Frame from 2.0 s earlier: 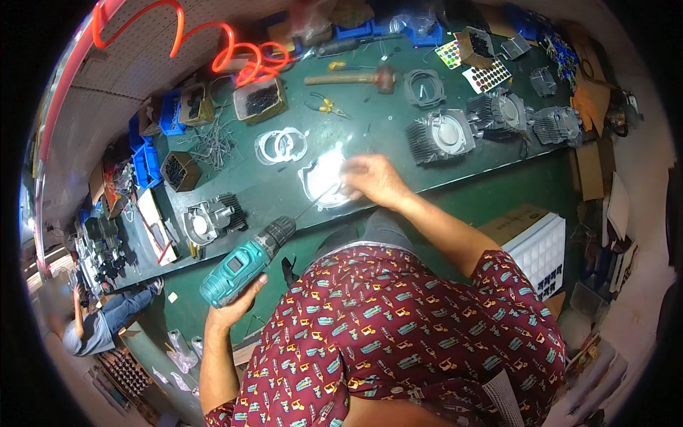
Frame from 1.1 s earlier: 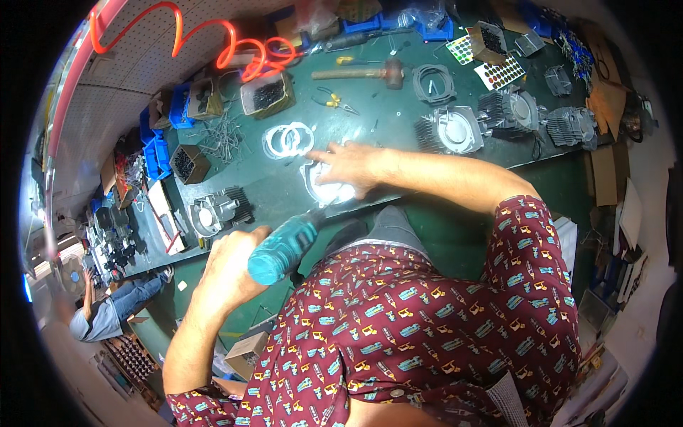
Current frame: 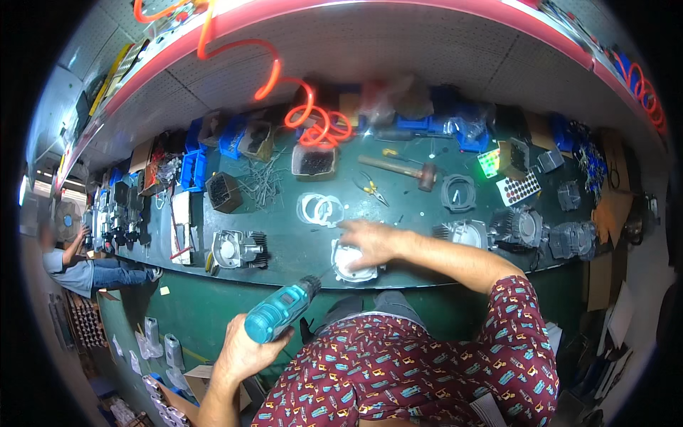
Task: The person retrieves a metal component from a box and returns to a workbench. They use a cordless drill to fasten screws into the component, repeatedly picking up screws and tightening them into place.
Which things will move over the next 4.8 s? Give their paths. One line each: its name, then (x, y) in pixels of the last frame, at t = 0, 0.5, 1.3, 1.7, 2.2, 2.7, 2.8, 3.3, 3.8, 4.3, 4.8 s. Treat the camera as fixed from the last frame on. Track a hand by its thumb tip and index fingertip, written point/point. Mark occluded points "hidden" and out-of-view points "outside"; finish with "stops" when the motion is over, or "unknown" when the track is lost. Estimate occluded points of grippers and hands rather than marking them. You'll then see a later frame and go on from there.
teal cordless drill: (280, 310) (269, 337) (244, 308) (260, 287) (263, 287) (258, 299) (257, 302) (280, 300) (290, 264) (290, 267) (281, 277)
small bunch of black screws: hidden hidden (347, 183) (383, 243) (379, 253) hidden hidden hidden hidden hidden (398, 252)
left hand: (291, 334)/(283, 323) (285, 346)/(280, 341) (260, 320)/(257, 313) (270, 308)/(269, 297) (276, 308)/(274, 293) (272, 315)/(264, 305) (268, 318)/(261, 308) (273, 312)/(269, 298) (282, 282)/(283, 266) (284, 287)/(281, 273) (296, 298)/(292, 280)
right hand: (353, 262)/(343, 241) (317, 169)/(311, 169) (347, 172)/(341, 174) (376, 232)/(368, 227) (378, 236)/(373, 232) (366, 230)/(361, 235) (376, 228)/(373, 231) (368, 250)/(373, 237) (366, 250)/(367, 242) (370, 244)/(375, 231) (401, 238)/(393, 238)

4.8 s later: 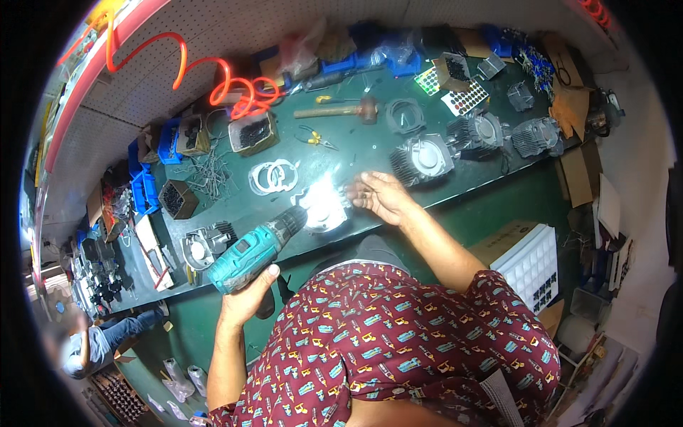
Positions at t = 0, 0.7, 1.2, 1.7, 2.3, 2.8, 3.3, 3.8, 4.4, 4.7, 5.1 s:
teal cordless drill: (252, 254) (258, 256) (255, 273) (281, 268) (333, 238) (319, 239) (315, 237) (252, 257) (246, 239) (243, 242) (267, 238)
small bunch of black screws: (365, 190) (363, 190) hidden hidden hidden hidden hidden hidden hidden (367, 169) (397, 175)
left hand: (274, 271)/(264, 254) (279, 273)/(272, 258) (274, 289)/(266, 274) (287, 283)/(282, 269) (312, 260)/(302, 250) (310, 263)/(297, 253) (327, 261)/(313, 255) (273, 266)/(262, 265) (263, 248)/(255, 242) (260, 250)/(251, 240) (287, 254)/(282, 238)
right hand: (363, 175)/(355, 178) (359, 178)/(353, 175) (344, 175)/(344, 173) (327, 193)/(325, 183) (325, 194)/(324, 185) (318, 196)/(317, 188) (317, 196)/(316, 189) (318, 196)/(317, 187) (331, 177)/(333, 169) (367, 164)/(360, 157) (397, 156)/(393, 159)

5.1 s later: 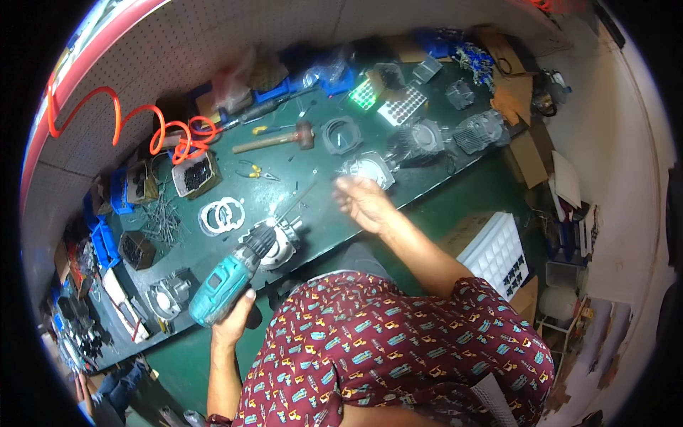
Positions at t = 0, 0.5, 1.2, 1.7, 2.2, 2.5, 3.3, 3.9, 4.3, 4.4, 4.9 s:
teal cordless drill: (228, 282) (303, 260) (310, 254) (296, 260) (314, 225) (318, 212) (348, 161) (321, 216) (317, 251) (311, 258) (304, 228)
small bunch of black screws: (345, 199) (389, 156) (394, 167) hidden hidden hidden hidden hidden (388, 162) (386, 163) hidden
left hand: (250, 294)/(242, 279) (331, 273)/(320, 261) (335, 269)/(327, 259) (322, 275)/(312, 265) (334, 238)/(325, 222) (339, 228)/(331, 208) (344, 182)/(332, 171) (353, 237)/(334, 221) (346, 261)/(336, 253) (341, 269)/(327, 257) (327, 251)/(316, 236)
right hand: (342, 180)/(339, 183) (381, 144)/(372, 143) (387, 155)/(382, 158) (373, 162)/(368, 155) (363, 173)/(360, 155) (362, 177)/(353, 157) (359, 177)/(351, 159) (386, 146)/(376, 136) (385, 151)/(378, 154) (384, 153)/(378, 154) (365, 162)/(359, 157)

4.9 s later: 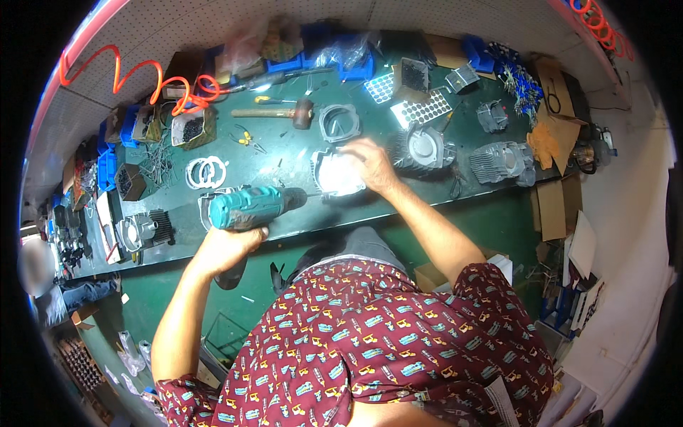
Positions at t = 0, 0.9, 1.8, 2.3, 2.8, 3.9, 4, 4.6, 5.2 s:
teal cordless drill: (251, 207) (358, 238) (249, 248) (250, 245) (248, 255) (310, 219) (300, 231) (261, 224) (265, 221)
left hand: (264, 236)/(263, 219) (328, 250)/(322, 236) (278, 265)/(269, 253) (281, 260)/(272, 247) (278, 272)/(268, 260) (301, 244)/(294, 228) (299, 249)/(292, 232) (275, 262)/(253, 218) (293, 244)/(271, 231)
right hand: (348, 158)/(343, 150) (336, 162)/(337, 156) (356, 151)/(352, 142) (356, 156)/(348, 146) (353, 162)/(346, 149) (344, 170)/(331, 154) (337, 175)/(325, 157) (326, 179)/(319, 156) (448, 145)/(447, 141)

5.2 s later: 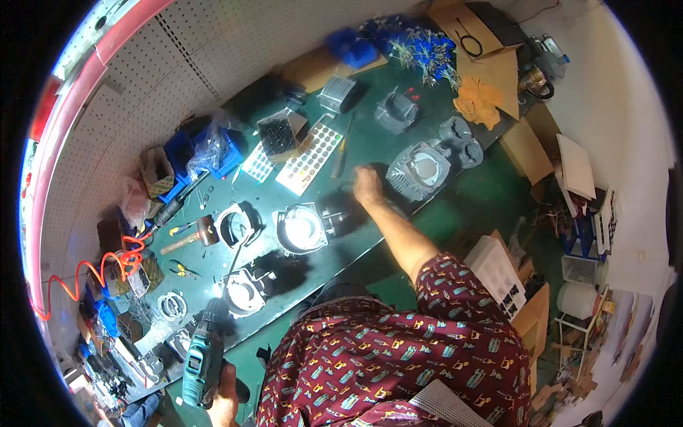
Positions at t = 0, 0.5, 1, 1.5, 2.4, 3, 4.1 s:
teal cordless drill: (204, 358) (223, 357) (223, 360) (219, 365) (203, 383) (231, 367) (202, 336)
left hand: (227, 367)/(214, 359) (248, 367)/(242, 363) (248, 368)/(240, 361) (243, 370)/(232, 360) (223, 389)/(220, 380) (237, 377)/(226, 371) (206, 356)/(197, 344)
right hand: (358, 175)/(355, 171) (365, 173)/(365, 166) (325, 158)/(326, 149) (255, 244)/(247, 236) (241, 288)/(234, 283) (238, 285)/(224, 278) (247, 267)/(234, 264)

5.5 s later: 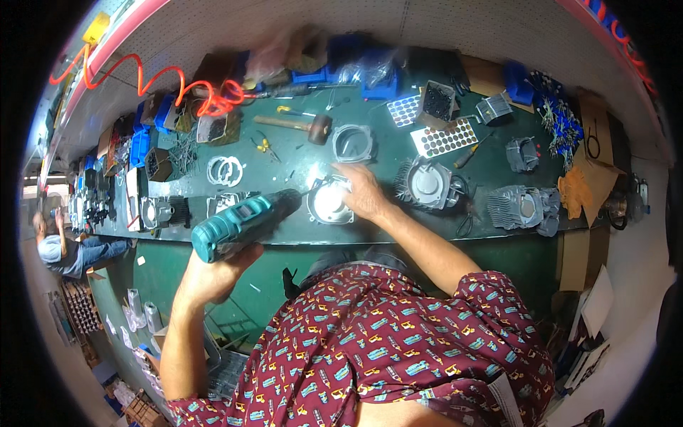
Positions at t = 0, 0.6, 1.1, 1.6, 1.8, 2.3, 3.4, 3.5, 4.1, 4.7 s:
teal cordless drill: (240, 225) (234, 242) (275, 259) (326, 229) (320, 224) (320, 229) (270, 265) (270, 266) (274, 265) (249, 267)
left hand: (257, 253)/(255, 227) (256, 264)/(254, 250) (290, 278)/(287, 264) (310, 249)/(302, 236) (309, 242)/(301, 233) (316, 255)/(308, 243) (293, 283)/(283, 267) (293, 283)/(283, 267) (296, 280)/(288, 264) (270, 277)/(261, 268)
right hand: (343, 186)/(336, 165) (358, 185)/(349, 175) (358, 198)/(357, 177) (358, 195)/(352, 176) (356, 196)/(349, 178) (352, 199)/(346, 178) (433, 105)/(433, 104) (433, 104)/(434, 104) (385, 145)/(386, 137) (362, 118)/(363, 114)

